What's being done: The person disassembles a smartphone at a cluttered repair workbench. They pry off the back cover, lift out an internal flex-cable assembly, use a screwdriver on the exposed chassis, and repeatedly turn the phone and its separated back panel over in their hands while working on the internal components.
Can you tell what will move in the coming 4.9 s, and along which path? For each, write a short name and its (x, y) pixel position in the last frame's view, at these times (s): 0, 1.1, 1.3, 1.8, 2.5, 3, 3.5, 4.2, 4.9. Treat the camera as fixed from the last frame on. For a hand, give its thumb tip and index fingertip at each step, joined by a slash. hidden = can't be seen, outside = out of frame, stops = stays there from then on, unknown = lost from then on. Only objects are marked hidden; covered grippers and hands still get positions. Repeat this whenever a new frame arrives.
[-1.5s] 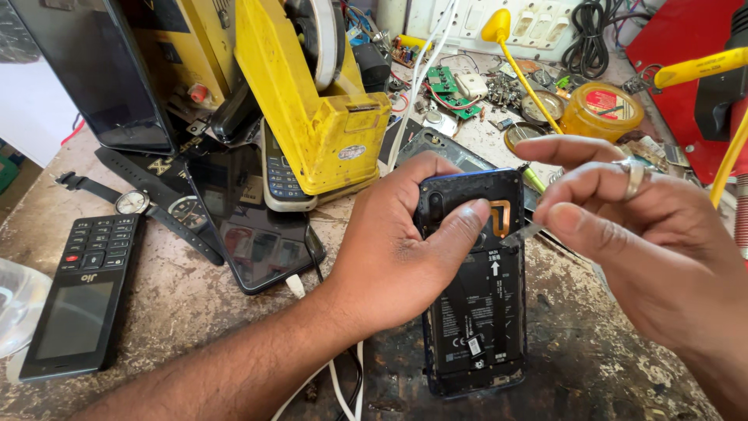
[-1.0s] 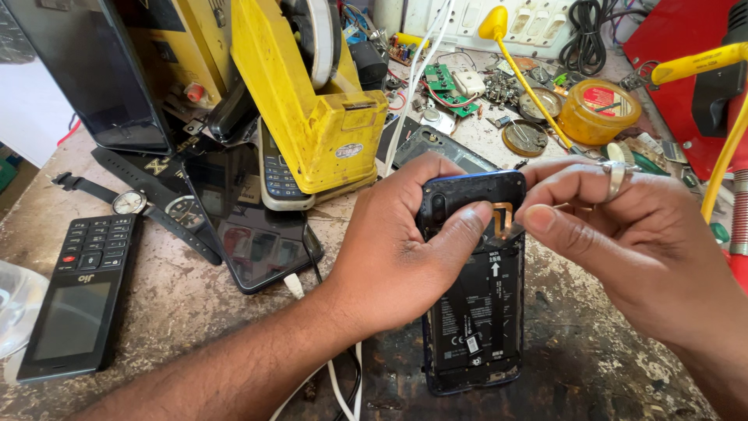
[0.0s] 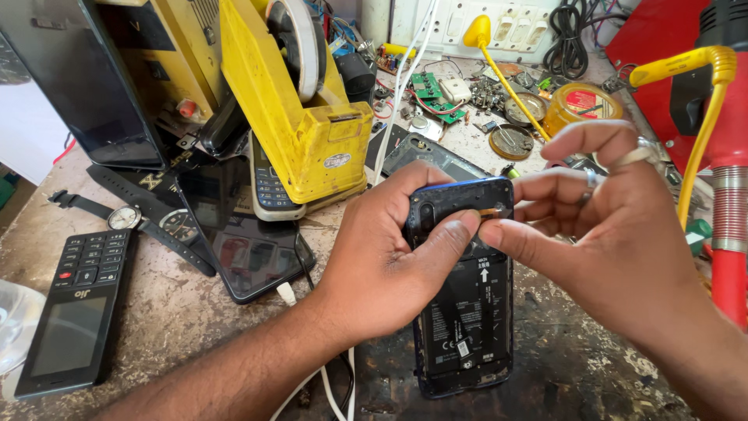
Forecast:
blue smartphone with exposed battery: (463, 287) (468, 289) (468, 287) (467, 286) (480, 280) (474, 288) (449, 295) (446, 289) (461, 301)
left hand: (468, 221)/(459, 207) (473, 225)/(464, 213) (475, 227)/(467, 213) (471, 225)/(462, 213) (471, 244)/(470, 203) (462, 233)/(468, 200) (442, 214)/(441, 213) (423, 219)/(428, 198) (432, 239)/(439, 219)
right hand: (499, 233)/(545, 155) (490, 261)/(524, 115) (504, 233)/(518, 122) (502, 222)/(513, 126) (503, 215)/(501, 152) (518, 169)/(504, 141) (351, 75)/(353, 94) (328, 73)/(335, 91) (326, 114)/(342, 134)

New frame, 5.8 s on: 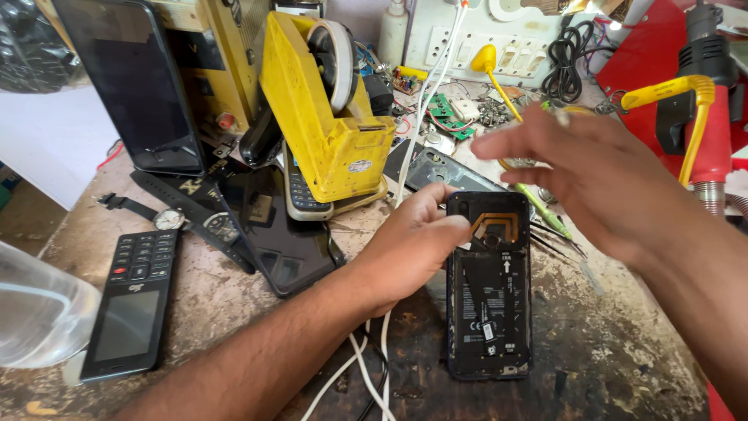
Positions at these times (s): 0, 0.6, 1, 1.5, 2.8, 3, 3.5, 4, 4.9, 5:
left hand: (466, 227)/(477, 209) (463, 227)/(484, 209) (457, 225)/(482, 208) (461, 225)/(481, 208) (484, 230)/(487, 206) (482, 228)/(484, 207) (489, 233)/(486, 206) stops
right hand: (548, 104)/(505, 144) (607, 176)/(493, 217) (590, 180)/(484, 219) (587, 180)/(483, 216) (530, 232)/(556, 150) (508, 248)/(577, 141) (505, 243)/(563, 147) (510, 239)/(597, 134) (568, 206)/(615, 129) (601, 195)/(598, 137)

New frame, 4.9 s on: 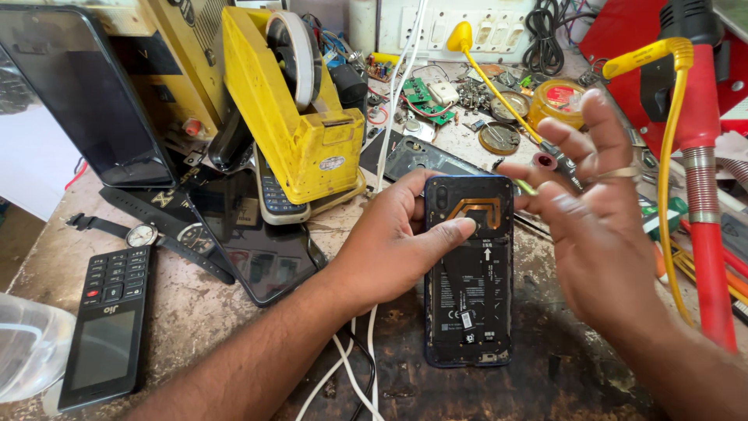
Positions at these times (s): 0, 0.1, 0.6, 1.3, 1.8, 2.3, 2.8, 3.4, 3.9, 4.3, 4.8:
left hand: (466, 228)/(463, 197) (465, 222)/(466, 194) (438, 211)/(465, 194) (473, 231)/(470, 197) (476, 229)/(468, 196) (435, 204)/(461, 198) (443, 222)/(473, 196) (445, 224)/(470, 197) (462, 223)/(469, 200) stops
right hand: (543, 190)/(589, 103) (575, 176)/(571, 113) (576, 200)/(481, 215) (590, 211)/(550, 152) (580, 210)/(552, 152) (596, 201)/(478, 208) (563, 213)/(468, 211) (564, 216)/(470, 212) (552, 223)/(470, 209) (509, 252)/(524, 177) (469, 212)/(519, 114)

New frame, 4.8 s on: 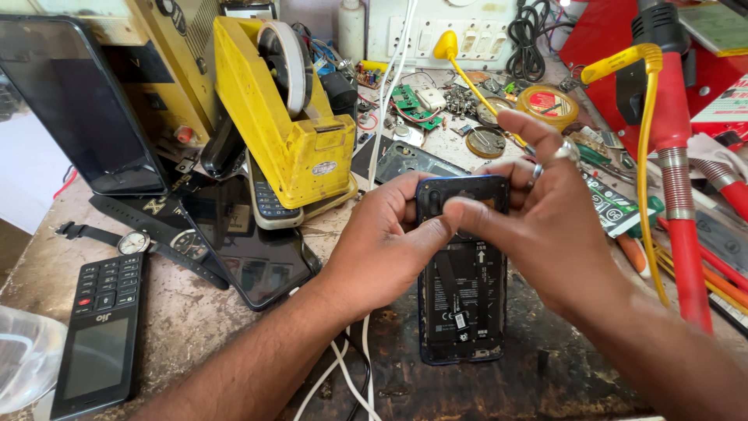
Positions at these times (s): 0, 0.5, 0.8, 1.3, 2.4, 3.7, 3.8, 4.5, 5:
blue smartphone with exposed battery: (462, 269) (461, 268) (463, 266) (461, 265) (456, 205) (467, 221) (466, 220) (462, 223) (450, 210)
left hand: (454, 218)/(456, 201) (452, 221)/(458, 201) (455, 220)/(461, 201) (456, 218)/(459, 200) (424, 177)/(421, 162) (390, 166)/(408, 105) (391, 178)/(407, 109) (401, 183)/(412, 98) (420, 189)/(410, 118)
right hand: (459, 213)/(504, 118) (475, 184)/(491, 118) (464, 200)/(497, 119) (462, 202)/(486, 122) (444, 276)/(493, 161) (493, 336)/(513, 166) (488, 342)/(520, 159) (476, 344)/(535, 158) (450, 313)/(494, 164)

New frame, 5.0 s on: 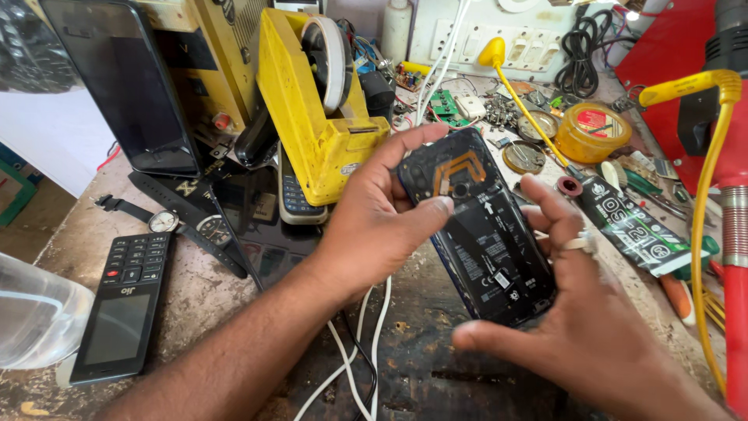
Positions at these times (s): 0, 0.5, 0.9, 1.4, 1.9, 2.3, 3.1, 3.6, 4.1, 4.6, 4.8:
blue smartphone with exposed battery: (479, 228) (485, 263) (476, 295) (487, 288) (497, 284) (496, 284) (485, 302) (480, 305) (482, 299) (493, 300) (493, 295)
left hand: (450, 203)/(448, 128) (418, 189)/(439, 149) (427, 264)/(442, 265) (423, 281)/(442, 270) (428, 284)/(450, 275) (435, 294)/(457, 276) (418, 309)/(436, 284) (409, 305)/(433, 283) (408, 305)/(432, 287) (423, 300)/(438, 289) (445, 264)/(438, 254)
right hand: (467, 336)/(532, 185) (506, 337)/(544, 190) (498, 363)/(521, 230) (500, 348)/(522, 222) (510, 350)/(516, 223) (507, 349)/(496, 230) (484, 295)/(454, 284) (495, 308)/(455, 289) (475, 296)/(455, 288) (511, 227)/(504, 211) (557, 224)/(569, 206)

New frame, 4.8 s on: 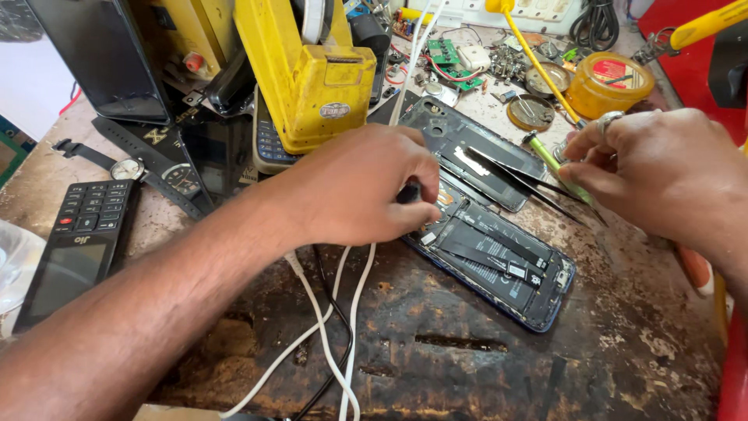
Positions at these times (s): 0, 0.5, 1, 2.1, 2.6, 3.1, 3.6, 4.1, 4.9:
green precision screwdriver: (557, 168) (561, 109) (493, 156) (484, 165) (489, 179) (465, 195) (462, 200) (506, 139) (493, 144)
left hand: (432, 214)/(424, 204) (431, 228)/(427, 196) (436, 236)/(438, 198) (434, 233)/(450, 150) (431, 231)/(442, 143) (427, 230)/(437, 144) (428, 231)/(439, 141) (435, 231)/(442, 138) (434, 233)/(440, 137)
right hand: (564, 177)/(578, 158) (566, 129)/(579, 57) (487, 179)/(547, 98) (473, 194)/(498, 122) (473, 211)/(498, 144) (451, 231)/(495, 154) (454, 231)/(492, 153) (497, 163)/(555, 80) (486, 177)/(528, 99)

